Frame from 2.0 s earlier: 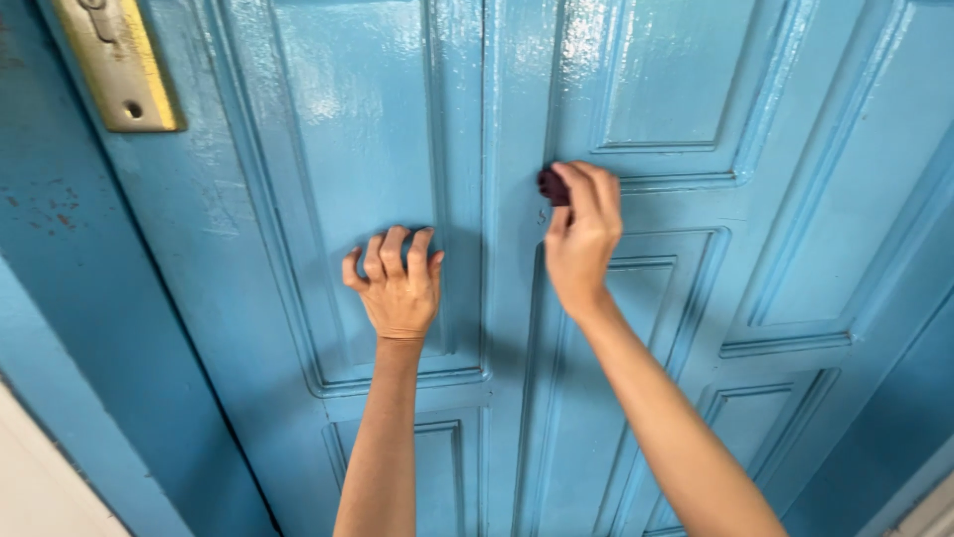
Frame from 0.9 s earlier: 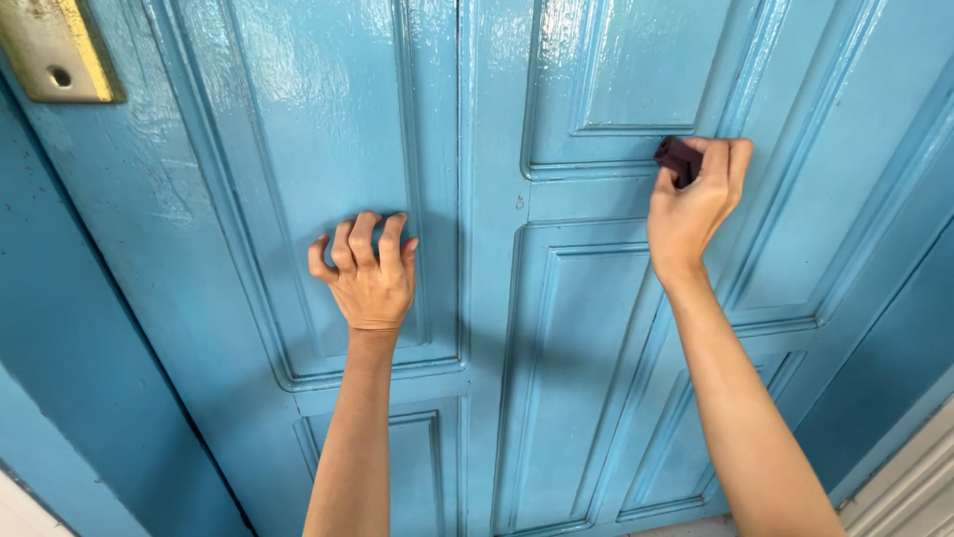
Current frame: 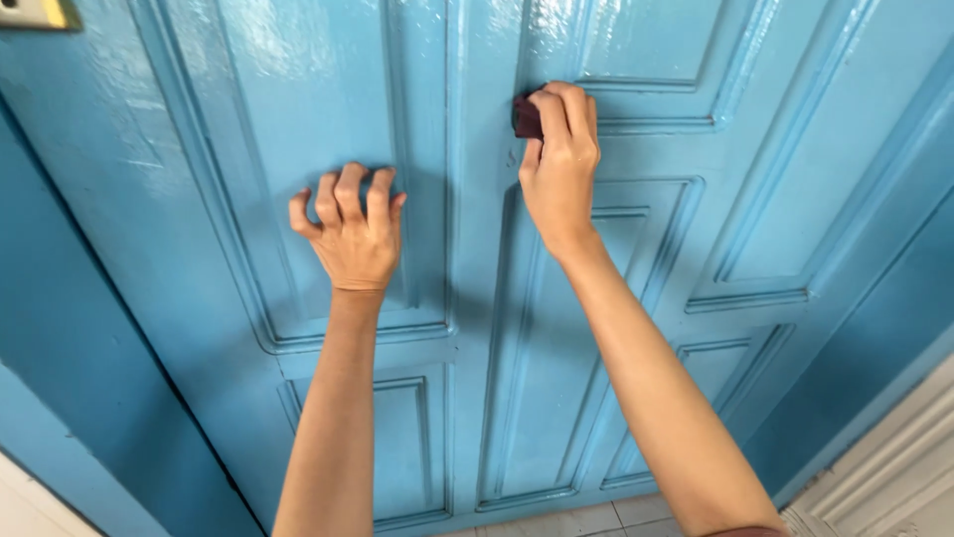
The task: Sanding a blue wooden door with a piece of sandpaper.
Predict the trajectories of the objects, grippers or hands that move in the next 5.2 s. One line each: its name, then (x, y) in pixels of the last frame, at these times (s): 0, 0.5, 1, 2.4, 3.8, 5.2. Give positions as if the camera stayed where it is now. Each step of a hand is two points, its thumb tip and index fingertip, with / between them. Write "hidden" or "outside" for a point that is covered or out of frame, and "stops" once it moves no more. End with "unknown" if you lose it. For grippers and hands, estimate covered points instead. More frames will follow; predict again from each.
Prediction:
folded dark maroon sandpaper: (529, 116) (668, 204) (528, 248) (430, 323) (449, 330) (458, 324)
left hand: (399, 184)/(387, 173) (349, 251)/(336, 236) (307, 281)/(311, 272) (273, 384)/(275, 374) (385, 381)/(389, 368) (410, 295)/(391, 278)
right hand: (544, 139)/(539, 100) (682, 235)/(674, 190) (545, 267)/(523, 240) (448, 346)/(427, 318) (472, 343)/(447, 322) (486, 339)/(451, 316)

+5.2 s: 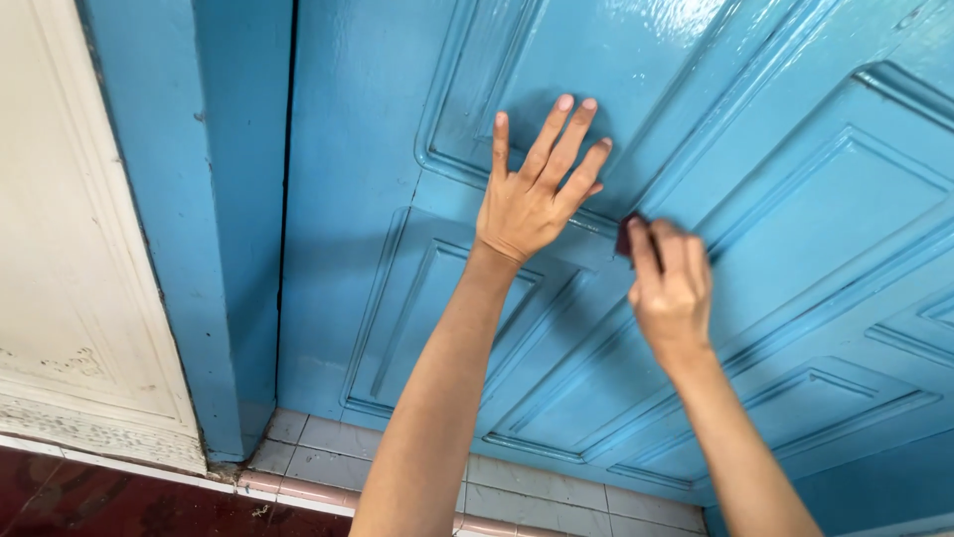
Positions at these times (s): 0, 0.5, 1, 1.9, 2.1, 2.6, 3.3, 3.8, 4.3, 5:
folded dark maroon sandpaper: (632, 234) (638, 224) (614, 236) (618, 253) (683, 222) (630, 248) (607, 257) (608, 228) (628, 199) (612, 233)
left hand: (600, 176)/(605, 140) (568, 167)/(601, 150) stops
right hand: (652, 266)/(636, 220) (655, 239)/(638, 213) (634, 248)/(623, 230) (633, 263)/(619, 243) (694, 235)/(675, 214) (652, 252)/(636, 234) (621, 278)/(604, 245) (629, 241)/(616, 220) (656, 223)/(638, 200) (630, 240)/(615, 237)

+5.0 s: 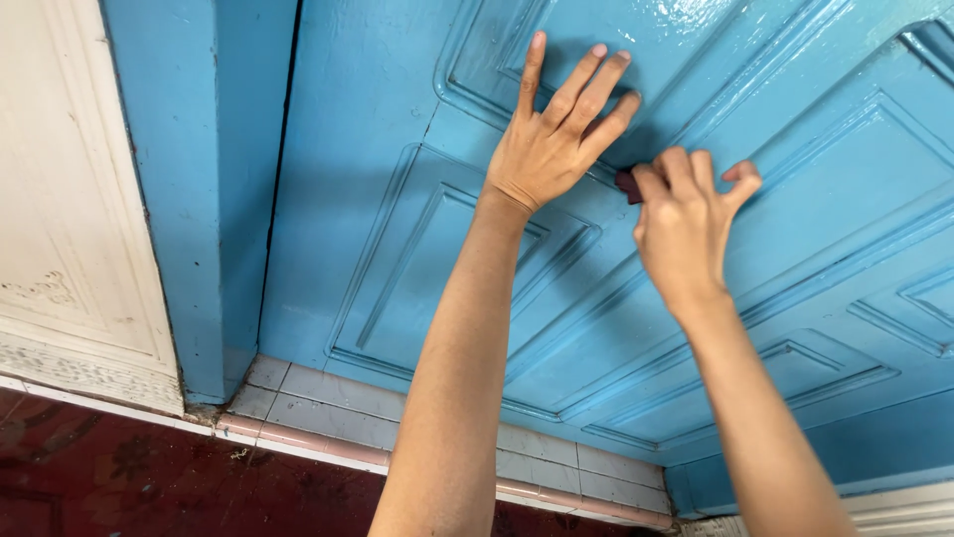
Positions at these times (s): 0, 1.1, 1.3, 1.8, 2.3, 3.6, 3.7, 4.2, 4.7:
folded dark maroon sandpaper: (632, 183) (586, 260) (565, 287) (551, 290) (531, 280) (465, 231) (494, 270) (556, 283) (528, 296)
left hand: (595, 110)/(631, 96) (592, 116)/(635, 107) (592, 116)/(642, 108) (602, 122)/(648, 115) (505, 129)/(547, 116) (415, 279)/(436, 267) (408, 280)/(429, 268) (445, 278)/(459, 263) (501, 292)/(504, 283)
right hand: (650, 191)/(635, 187) (592, 264)/(591, 251) (582, 290)/(581, 278) (553, 297)/(554, 283) (537, 293)/(538, 271) (467, 254)/(467, 219) (489, 283)/(489, 265) (570, 283)/(578, 271) (532, 292)/(537, 282)

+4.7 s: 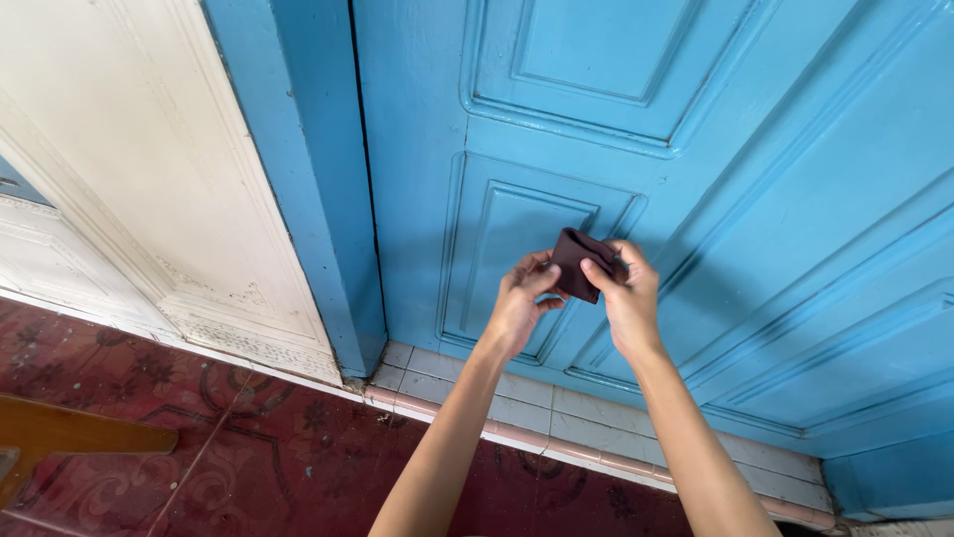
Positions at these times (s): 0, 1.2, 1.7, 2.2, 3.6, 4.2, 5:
folded dark maroon sandpaper: (583, 264) (475, 218) (590, 209) (570, 200) (619, 218) (572, 201) (601, 229)
left hand: (553, 264)/(560, 253) (487, 233)/(458, 204) (595, 233)/(606, 205) (573, 218)/(579, 190) (626, 240)/(633, 220) (561, 218)/(577, 191) (593, 254)/(609, 232)
right hand: (585, 260)/(591, 250) (680, 131)/(724, 92) (673, 144)/(716, 99) (674, 148)/(712, 103) (708, 144)/(737, 102) (701, 144)/(735, 104) (688, 141)/(722, 103)

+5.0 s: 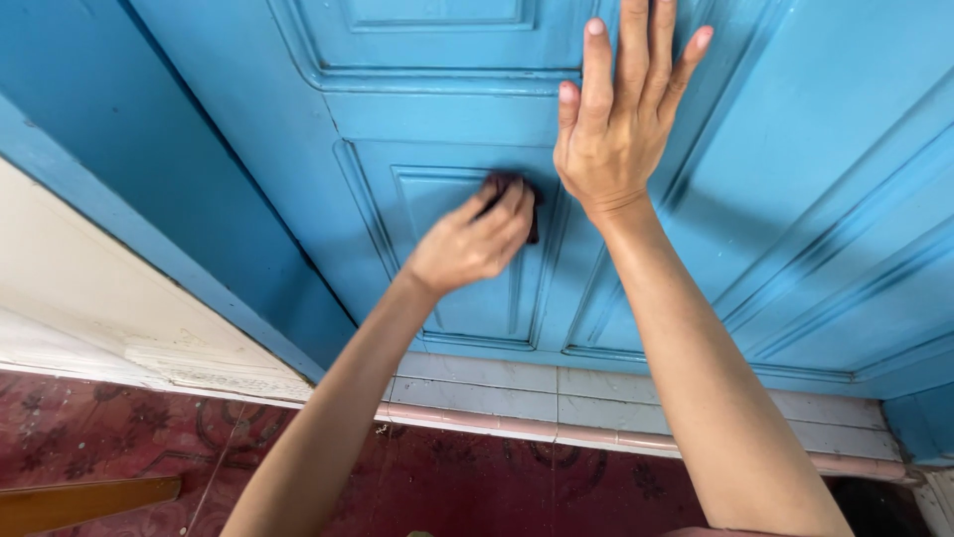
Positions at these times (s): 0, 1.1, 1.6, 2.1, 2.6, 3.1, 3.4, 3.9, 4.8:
folded dark maroon sandpaper: (513, 203) (518, 265) (516, 252) (518, 184) (521, 307) (525, 265) (520, 295) (529, 276) (514, 304)
left hand: (510, 232)/(522, 204) (522, 284)/(519, 271) (514, 271)/(520, 259) (508, 218)/(530, 186) (509, 324)/(523, 302) (516, 282)/(534, 255) (511, 315)/(530, 288) (528, 295)/(526, 260) (530, 324)/(511, 293)
right hand: (570, 80)/(593, 24) (577, 76)/(595, 18) (566, 82)/(590, 27) (565, 74)/(600, 20) (560, 79)/(596, 32) (568, 79)/(599, 40) (568, 86)/(600, 35) (587, 96)/(629, 32) (572, 96)/(626, 44)

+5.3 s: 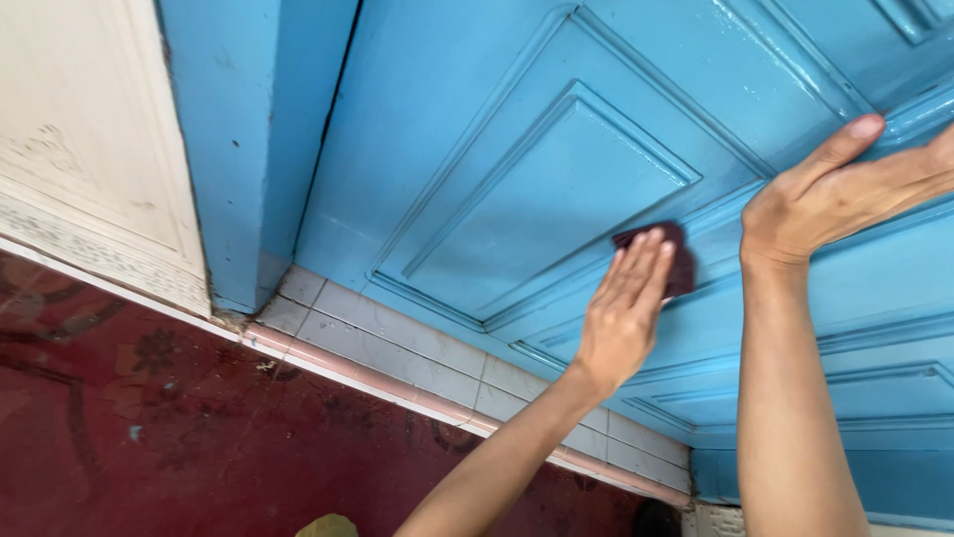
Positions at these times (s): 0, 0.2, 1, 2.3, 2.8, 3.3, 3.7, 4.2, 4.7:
folded dark maroon sandpaper: (657, 258) (638, 261) (633, 258) (642, 261) (553, 292) (499, 311) (503, 310) (480, 316) (525, 296)
left hand: (655, 289)/(664, 242) (624, 285)/(645, 246) (622, 283)/(642, 239) (619, 287)/(650, 243) (545, 324)/(556, 278) (498, 348)/(500, 304) (510, 353)/(503, 299) (490, 356)/(484, 303) (531, 322)/(529, 287)
right hand: (867, 126)/(953, 111) (873, 121)/outside (916, 154)/outside (894, 152)/outside (898, 150)/(867, 166) (890, 153)/(867, 158) (884, 152)/(921, 126) (895, 146)/(861, 169) (890, 143)/(848, 172)

